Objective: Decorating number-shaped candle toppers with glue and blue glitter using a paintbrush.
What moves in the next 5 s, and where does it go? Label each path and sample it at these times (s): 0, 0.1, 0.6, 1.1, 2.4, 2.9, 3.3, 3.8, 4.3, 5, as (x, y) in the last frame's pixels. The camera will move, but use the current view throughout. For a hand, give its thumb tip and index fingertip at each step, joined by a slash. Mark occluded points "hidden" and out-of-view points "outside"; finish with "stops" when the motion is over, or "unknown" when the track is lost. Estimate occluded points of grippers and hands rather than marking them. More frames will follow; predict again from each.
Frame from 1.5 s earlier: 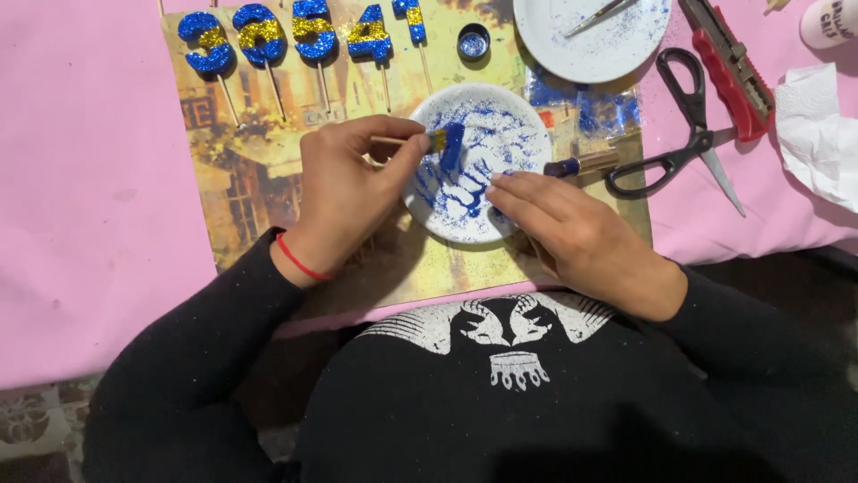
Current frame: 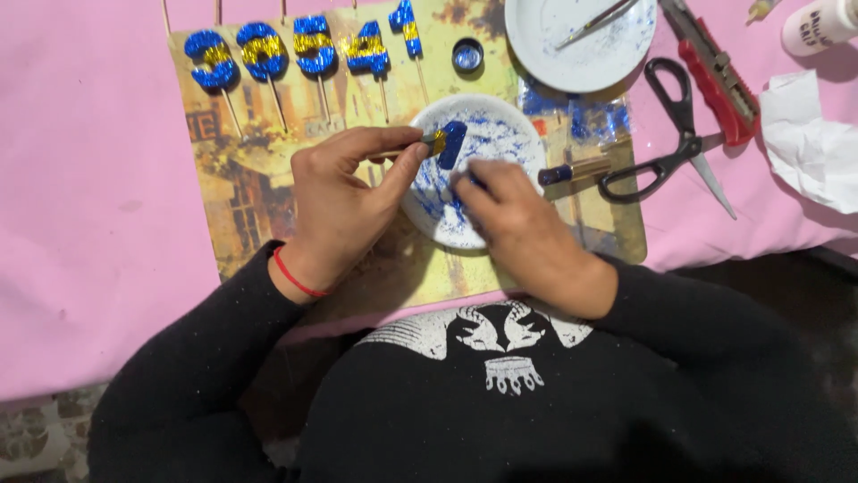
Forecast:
number 7 glitter candle topper: (444, 140) (441, 141) (436, 138) (429, 142) (432, 157) (436, 144) (422, 141) (417, 143) (418, 150) (444, 184)
left hand: (422, 146)/(420, 135) (417, 143)/(420, 133) (410, 133)/(410, 121) (411, 135)/(412, 127) (406, 153)/(406, 139) (407, 167)/(411, 152) (412, 173)/(411, 149) (410, 184)/(404, 152) (408, 181)/(394, 152) (415, 206)/(427, 199)
right hand: (473, 208)/(456, 174) (462, 213)/(452, 195) (460, 191)/(445, 185) (456, 149)/(453, 167) (490, 160)/(486, 167) (488, 171)/(475, 162) (487, 181)/(465, 181) (482, 163)/(466, 161) (480, 165)/(463, 146) (522, 197)/(520, 190)

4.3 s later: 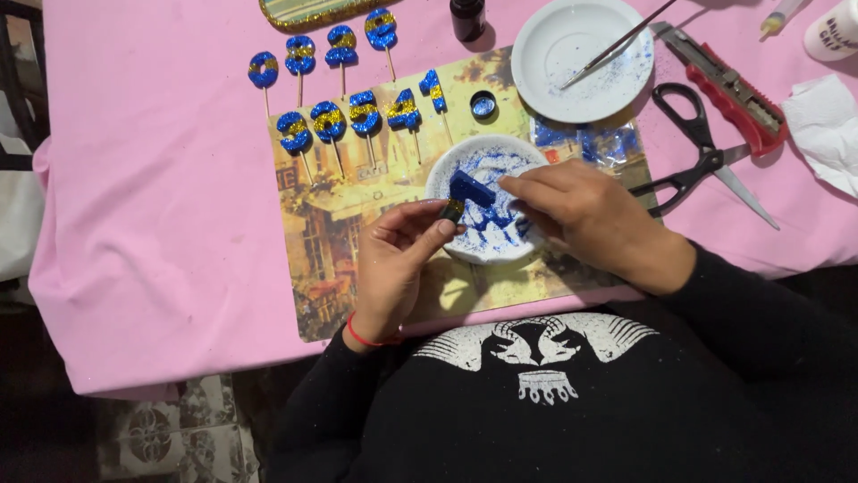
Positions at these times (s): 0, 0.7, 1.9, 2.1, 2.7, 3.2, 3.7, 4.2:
number 7 glitter candle topper: (463, 196) (487, 223) (489, 234) (480, 226) (469, 214) (467, 210) (473, 206) (479, 204)
thick brush with gold ferrule: (592, 198) (592, 198) (592, 198) (592, 198) (592, 196) (587, 193) (576, 209) (576, 215)
left hand: (453, 223)/(444, 199) (462, 243)/(471, 236) (484, 258)/(486, 254) (462, 245)/(452, 233) (448, 236)/(448, 224) (451, 242)/(453, 224) (476, 236)/(469, 217) (476, 246)/(477, 232)
right hand: (523, 203)/(505, 188) (568, 230)/(565, 223) (559, 227)/(559, 223) (568, 223)/(566, 220) (613, 212)/(606, 185) (604, 210)/(596, 182) (567, 225)/(567, 205) (595, 235)/(594, 214)

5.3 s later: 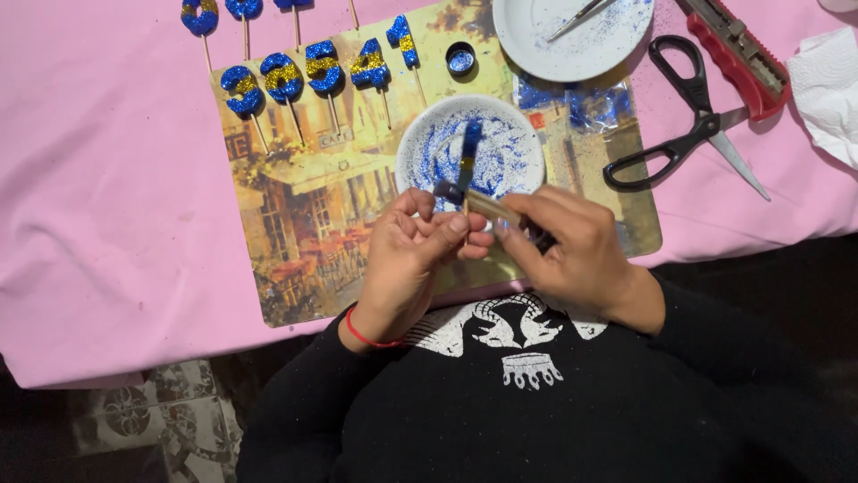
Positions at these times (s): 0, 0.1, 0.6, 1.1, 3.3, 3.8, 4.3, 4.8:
number 7 glitter candle topper: (468, 154) (470, 161) (473, 162) (457, 151) (444, 135) (448, 134) (458, 140) (450, 131)
thick brush with gold ferrule: (491, 208) (493, 203) (495, 208) (570, 156) (619, 145) stops
thin long-handled paintbrush: (590, 11) (590, 11) (590, 11) (590, 11) outside outside outside outside
left hand: (461, 217)/(436, 214) (462, 219)/(434, 218) (462, 221)/(429, 219) (448, 221)/(449, 193) (419, 158)/(431, 164) (431, 171)/(446, 159) (433, 168)/(451, 148) (433, 169)/(441, 143)
right hand: (500, 221)/(496, 205) (499, 214)/(498, 198) (500, 219)/(495, 201) (593, 165)/(580, 138) outside unknown

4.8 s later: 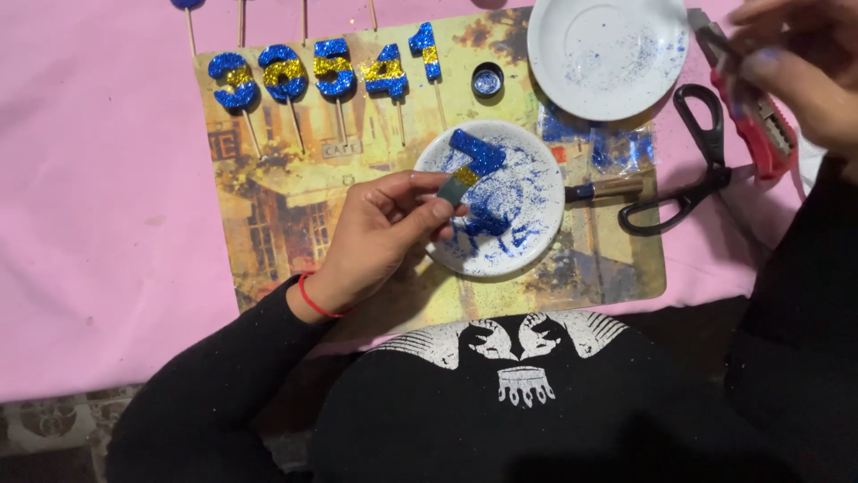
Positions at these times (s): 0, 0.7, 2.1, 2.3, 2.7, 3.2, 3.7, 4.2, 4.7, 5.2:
thin long-handled paintbrush: (727, 48) (667, 291) (567, 245) (572, 243) (576, 244) (570, 250) (593, 249) (570, 256) (570, 253) (560, 248)
left hand: (449, 208)/(456, 179) (457, 228)/(455, 221) stops
right hand: (750, 51)/(735, 23) (620, 300)/(603, 275) (537, 254)/(531, 223) (538, 256)/(535, 228) (539, 256)/(533, 224) (535, 269)/(526, 235) (550, 240)/(547, 220) (530, 265)/(522, 239) (536, 264)/(525, 241) (528, 248)/(522, 230)

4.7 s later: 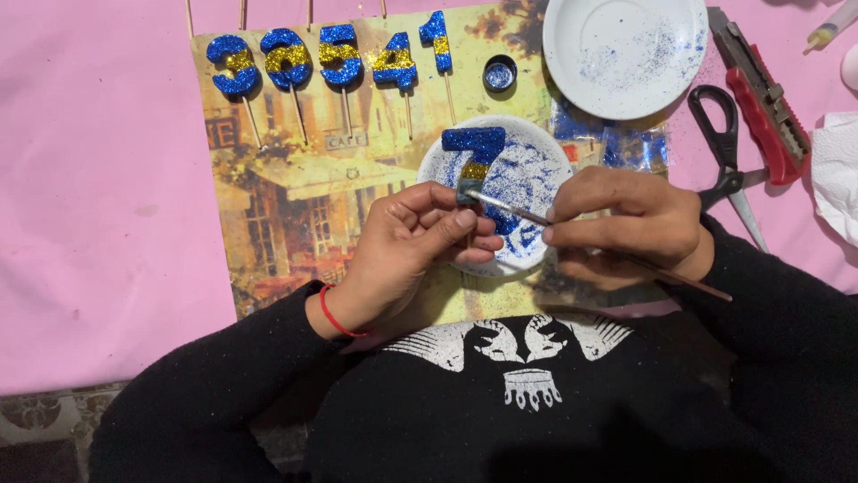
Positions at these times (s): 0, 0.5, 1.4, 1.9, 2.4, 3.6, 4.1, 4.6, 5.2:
number 7 glitter candle topper: (476, 162) (478, 163) (477, 165) (477, 164) (477, 163) (478, 154) (480, 146) (483, 137) (478, 123)
thin long-handled paintbrush: (599, 246) (589, 240) (626, 237) (611, 240) (628, 242) (761, 225) (735, 26) (685, 21) (673, 46)
left hand: (469, 220)/(465, 211) (471, 222)/(466, 215) (470, 223)/(465, 213) (468, 223)/(465, 214) (469, 222)/(464, 212) (471, 213)/(465, 208) (475, 202)/(471, 193) (477, 195)/(476, 185) (468, 182)/(472, 173)
right hand: (556, 256)/(545, 233) (548, 240)/(542, 221) (564, 248)/(562, 219) (555, 254)/(554, 222) (564, 252)/(569, 223) (674, 183)/(688, 163) (721, 0)/(734, 10) (705, 8)/outside (691, 69)/(684, 58)

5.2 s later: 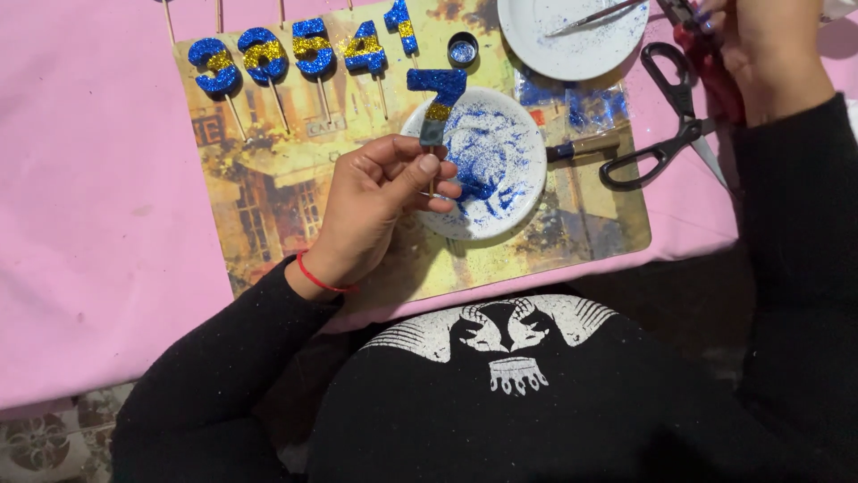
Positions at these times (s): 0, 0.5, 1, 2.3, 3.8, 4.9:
number 7 glitter candle topper: (438, 105) (431, 100) (437, 114) (467, 134) stops
thin long-handled paintbrush: (617, 9) (591, 28) stops
left hand: (434, 164)/(438, 155) (426, 162)/(430, 154) (429, 172)/(435, 166) (457, 192)/(462, 195) (451, 192)/(452, 182) (455, 195)/(460, 193)
right hand: (644, 35)/(636, 24) (477, 206)/(438, 178) (499, 221)/(463, 210) (477, 146)/(466, 158) (472, 222)/(468, 216) (473, 154)/(473, 162)

